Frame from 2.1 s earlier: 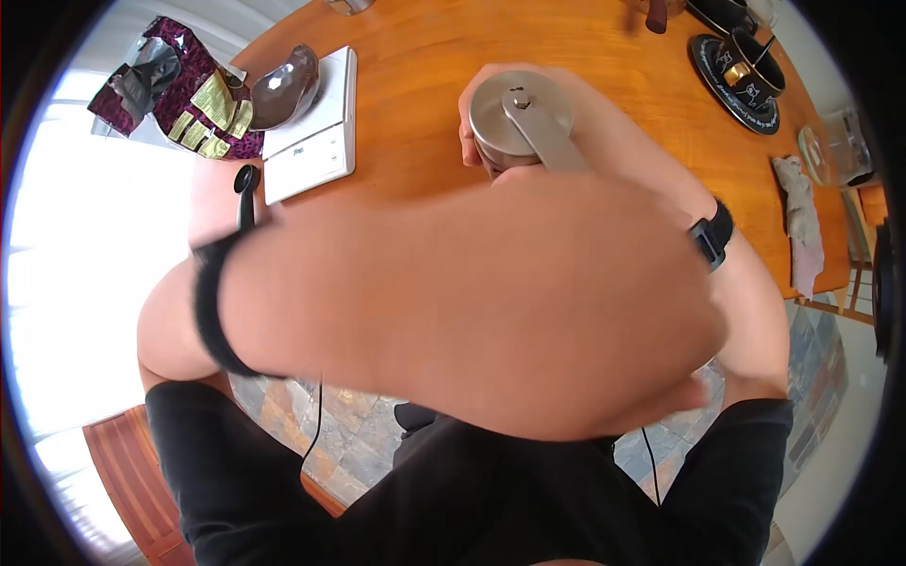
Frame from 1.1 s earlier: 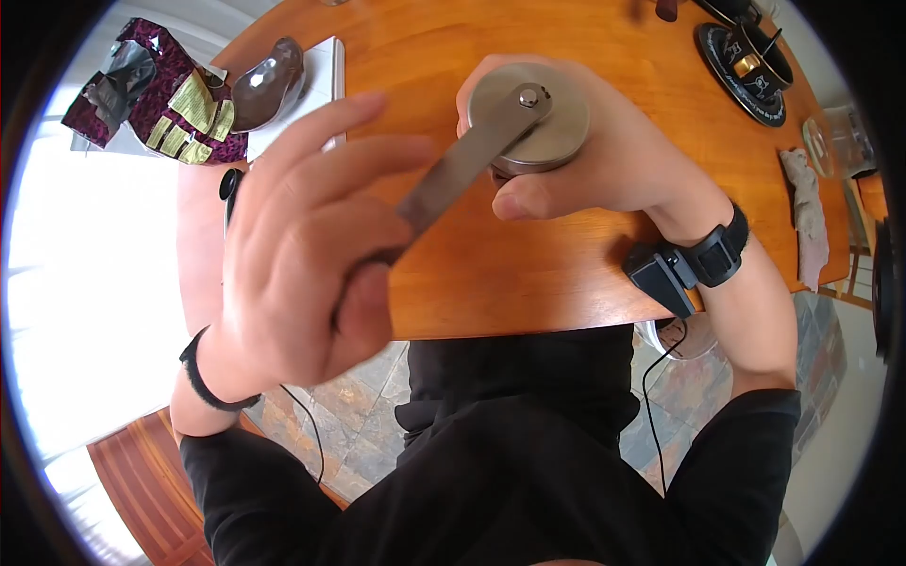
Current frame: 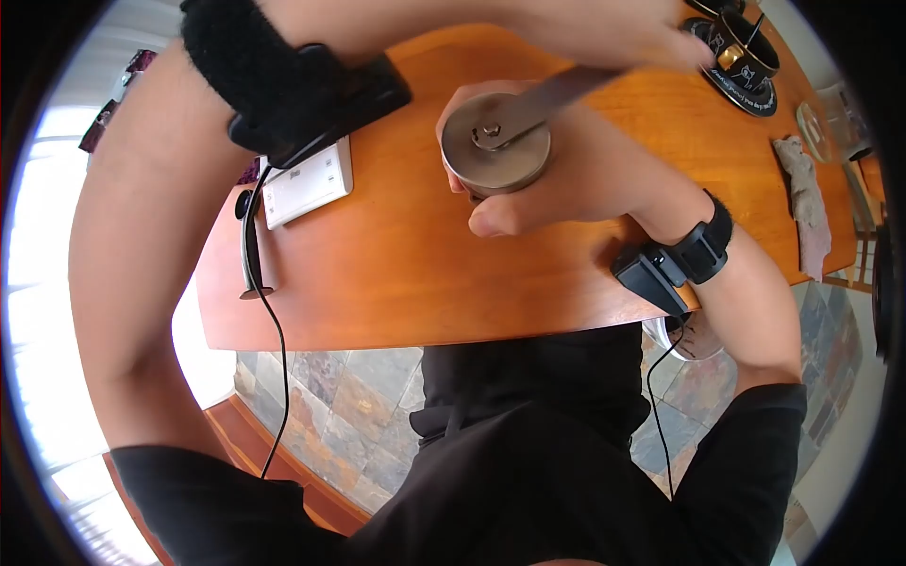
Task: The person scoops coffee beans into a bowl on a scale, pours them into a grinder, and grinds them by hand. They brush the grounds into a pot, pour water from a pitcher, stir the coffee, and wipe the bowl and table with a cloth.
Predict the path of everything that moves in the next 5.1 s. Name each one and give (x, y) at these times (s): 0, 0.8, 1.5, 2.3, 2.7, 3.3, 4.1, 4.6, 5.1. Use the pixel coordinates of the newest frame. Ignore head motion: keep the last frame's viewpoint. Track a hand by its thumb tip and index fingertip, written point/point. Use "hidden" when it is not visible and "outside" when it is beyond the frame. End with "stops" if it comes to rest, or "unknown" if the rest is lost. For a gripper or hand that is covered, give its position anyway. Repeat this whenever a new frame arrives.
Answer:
steel hand coffee grinder: (495, 149) (501, 143) (503, 152) (507, 139) (499, 166) (493, 101) (506, 134) (511, 136) (508, 158)
metal grinder crank handle: (559, 93) (426, 204) (542, 76) (409, 172) (459, 94) (445, 121) (419, 171) (409, 169) (405, 187)
left hand: (718, 74)/(627, 45) (356, 286)/(321, 272) (666, 12)/(565, 13) (339, 217)/(308, 208) (453, 0)/(408, 22) (703, 326)/(687, 260) (358, 228)/(369, 176) (362, 229)/(347, 183) (349, 250)/(328, 210)
right hand: (474, 221)/(467, 171) (484, 212)/(478, 168) (497, 230)/(476, 179) (494, 219)/(464, 158) (492, 250)/(466, 189) (499, 208)/(491, 160) (491, 210)/(478, 157) (490, 217)/(460, 145) (519, 223)/(442, 137)

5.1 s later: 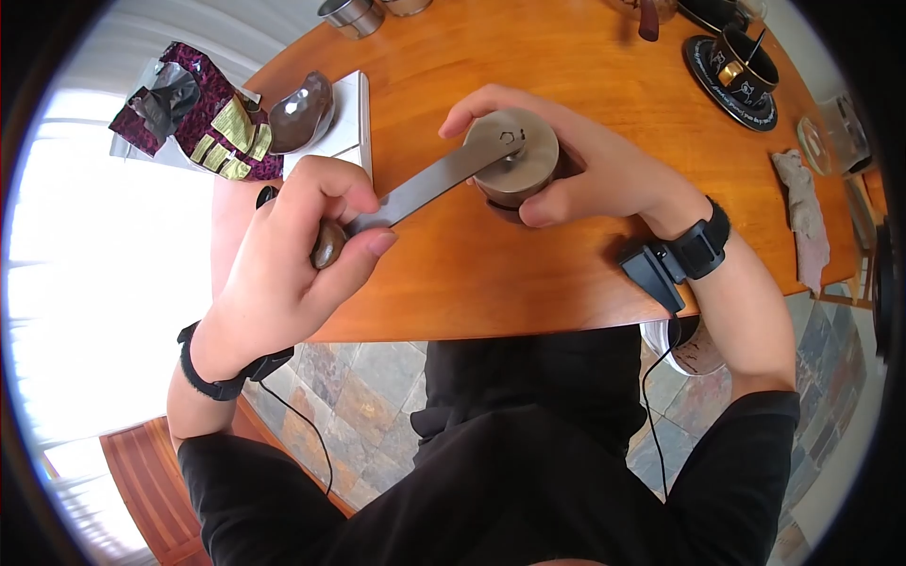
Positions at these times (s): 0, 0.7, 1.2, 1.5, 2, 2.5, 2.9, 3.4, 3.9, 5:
steel hand coffee grinder: (515, 164) (505, 160) (502, 160) (502, 159) (492, 159) (509, 140) (498, 154) (505, 154) (511, 153) (515, 156)
metal grinder crank handle: (425, 185) (437, 207) (447, 219) (455, 214) (461, 220) (446, 201) (419, 127) (430, 163) (443, 210) (427, 187)
left hand: (372, 238)/(356, 200) (401, 270)/(375, 253) (422, 290)/(396, 283) (428, 293)/(406, 286) (441, 327)/(420, 306) (418, 271)/(378, 267) (376, 91)/(341, 121) (638, 238)/(584, 177) (372, 289)/(350, 275) (375, 237)/(381, 180)
right hand: (523, 222)/(459, 144) (483, 246)/(472, 169) (482, 245)/(451, 152) (482, 244)/(465, 163) (485, 221)/(445, 137) (477, 195)/(468, 145) (479, 217)/(463, 154) (487, 226)/(470, 172) (498, 221)/(474, 166) (496, 222)/(474, 163)

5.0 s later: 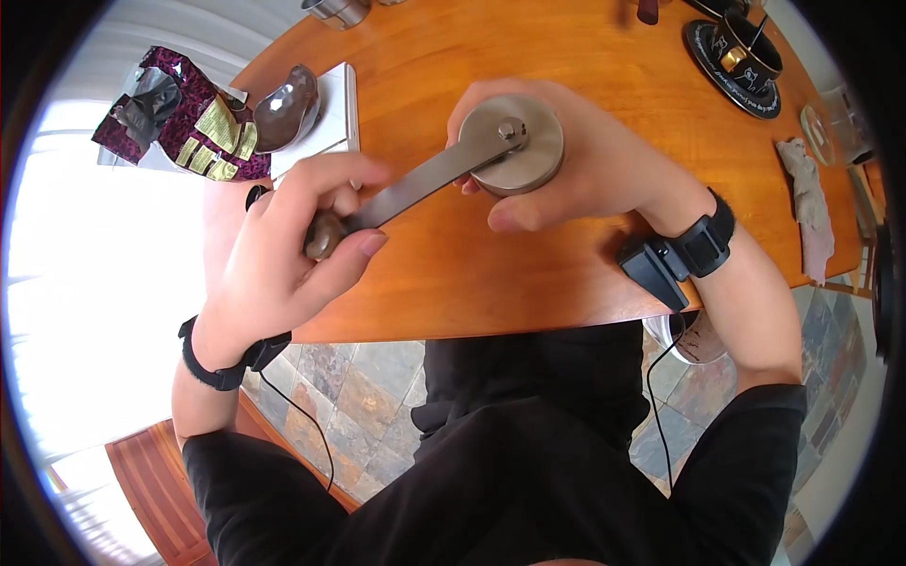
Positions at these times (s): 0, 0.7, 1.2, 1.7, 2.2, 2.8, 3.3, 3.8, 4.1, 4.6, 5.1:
steel hand coffee grinder: (511, 147) (482, 152) (507, 151) (500, 146) (499, 139) (499, 125) (497, 131) (494, 131) (489, 134) (495, 139) (477, 150)
metal grinder crank handle: (416, 184) (414, 209) (416, 198) (446, 205) (483, 205) (496, 194) (502, 185) (496, 200) (504, 192) (524, 190) (500, 190)
left hand: (363, 239)/(366, 178) (376, 283)/(373, 236) (381, 284)/(370, 258) (406, 296)/(405, 262) (489, 363)/(462, 307) (539, 345)/(508, 280) (473, 340)/(459, 319) (498, 345)/(487, 325) (529, 353)/(490, 343) (568, 359)/(518, 343) (548, 370)/(495, 353)
right hand: (492, 219)/(466, 156) (492, 217)/(436, 132) (492, 221)/(454, 145) (478, 238)/(461, 134) (463, 226)/(463, 126) (468, 187)/(464, 109) (474, 193)/(461, 122) (472, 203)/(460, 112) (459, 204)/(445, 102) (463, 209)/(449, 106) (490, 204)/(447, 110)

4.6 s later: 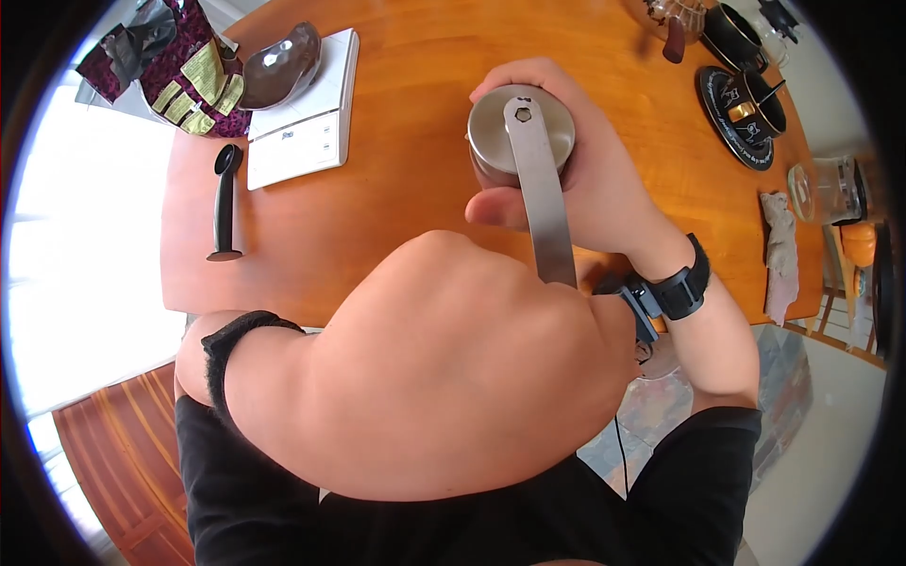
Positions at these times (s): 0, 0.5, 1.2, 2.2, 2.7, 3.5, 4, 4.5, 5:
steel hand coffee grinder: (520, 143) (497, 150) (526, 141) (538, 142) (543, 132) (541, 159) (558, 133) (539, 146) (548, 105)
metal grinder crank handle: (544, 202) (523, 198) (482, 218) (555, 150) (469, 89) (557, 181) (497, 139) (530, 73) (582, 112)
left hand: (559, 374)/(522, 357) (540, 383)/(501, 366) (441, 304)/(399, 302) (655, 318)/(641, 289) outside/(432, 9) (588, 435)/(597, 402) (405, 165)/(427, 125) outside (683, 305)/(635, 260)
right hand: (469, 208)/(479, 99) (497, 208)/(475, 102) (482, 187)/(488, 119) (485, 187)/(480, 128) (503, 191)/(503, 133) (500, 193)/(483, 152) (518, 183)/(508, 126) (505, 200)/(500, 147) (494, 159)/(499, 102)

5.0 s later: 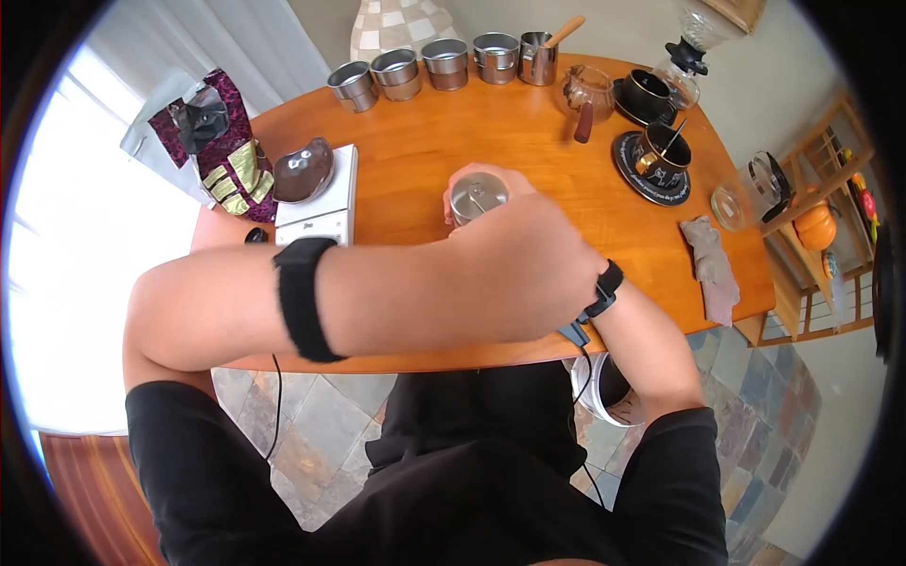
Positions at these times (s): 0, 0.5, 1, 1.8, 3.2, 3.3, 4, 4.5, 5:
steel hand coffee grinder: (478, 200) (473, 210) (469, 214) (500, 187) (564, 194) (551, 228) (514, 258) (549, 224) (439, 309)
metal grinder crank handle: (487, 201) (419, 211) (443, 173) (486, 218) (503, 225) (485, 209) (462, 209) (487, 249) (487, 229)
left hand: (575, 300)/(532, 278) (374, 222)/(343, 233) (459, 103)/(416, 128) (472, 273)/(435, 272) (456, 269)/(439, 271) (432, 205)/(418, 220) (405, 161)/(386, 188) (453, 304)/(416, 297) (578, 193)/(515, 196)
right hand: (449, 237)/(449, 202) (456, 250)/(451, 210) (456, 252)/(456, 218) (472, 210)/(479, 180) (533, 222)/(542, 183) (513, 263)/(520, 222) (487, 296)/(491, 249) (523, 245)/(520, 212) (425, 346)/(407, 279)

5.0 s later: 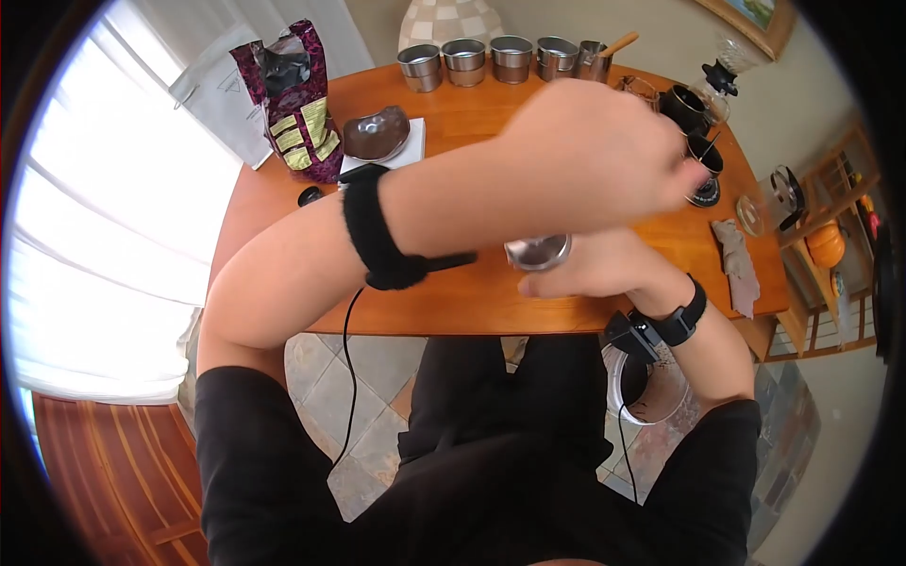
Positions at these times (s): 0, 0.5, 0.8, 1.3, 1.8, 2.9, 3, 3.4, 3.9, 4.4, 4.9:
steel hand coffee grinder: (541, 255) (618, 258) (546, 333) (589, 294) (492, 283) (623, 191) (628, 207) (542, 245) (602, 233) (566, 275) (528, 315)
metal grinder crank handle: (604, 181) (609, 162) (558, 246) (565, 225) (529, 248) (586, 215) (566, 210) (549, 199) (527, 185) (525, 214) (523, 243)
left hand: (677, 159)/(624, 159) (568, 95)/(515, 100) (611, 188)/(563, 179) (518, 196)/(472, 196) (651, 224)/(595, 195) (546, 282)/(517, 270) (509, 236)/(481, 236) (583, 186)/(544, 188) (485, 151)/(443, 180) (612, 262)/(577, 239) (553, 158)/(510, 160)
right hand: (527, 289)/(510, 227) (650, 271)/(614, 210) (583, 379)/(518, 327) (613, 299)/(572, 254) (475, 338)/(453, 294) (599, 212)/(601, 185) (609, 239)/(609, 205) (554, 243)/(553, 233) (573, 255)/(579, 227) (530, 271)/(534, 252) (530, 362)/(519, 325)

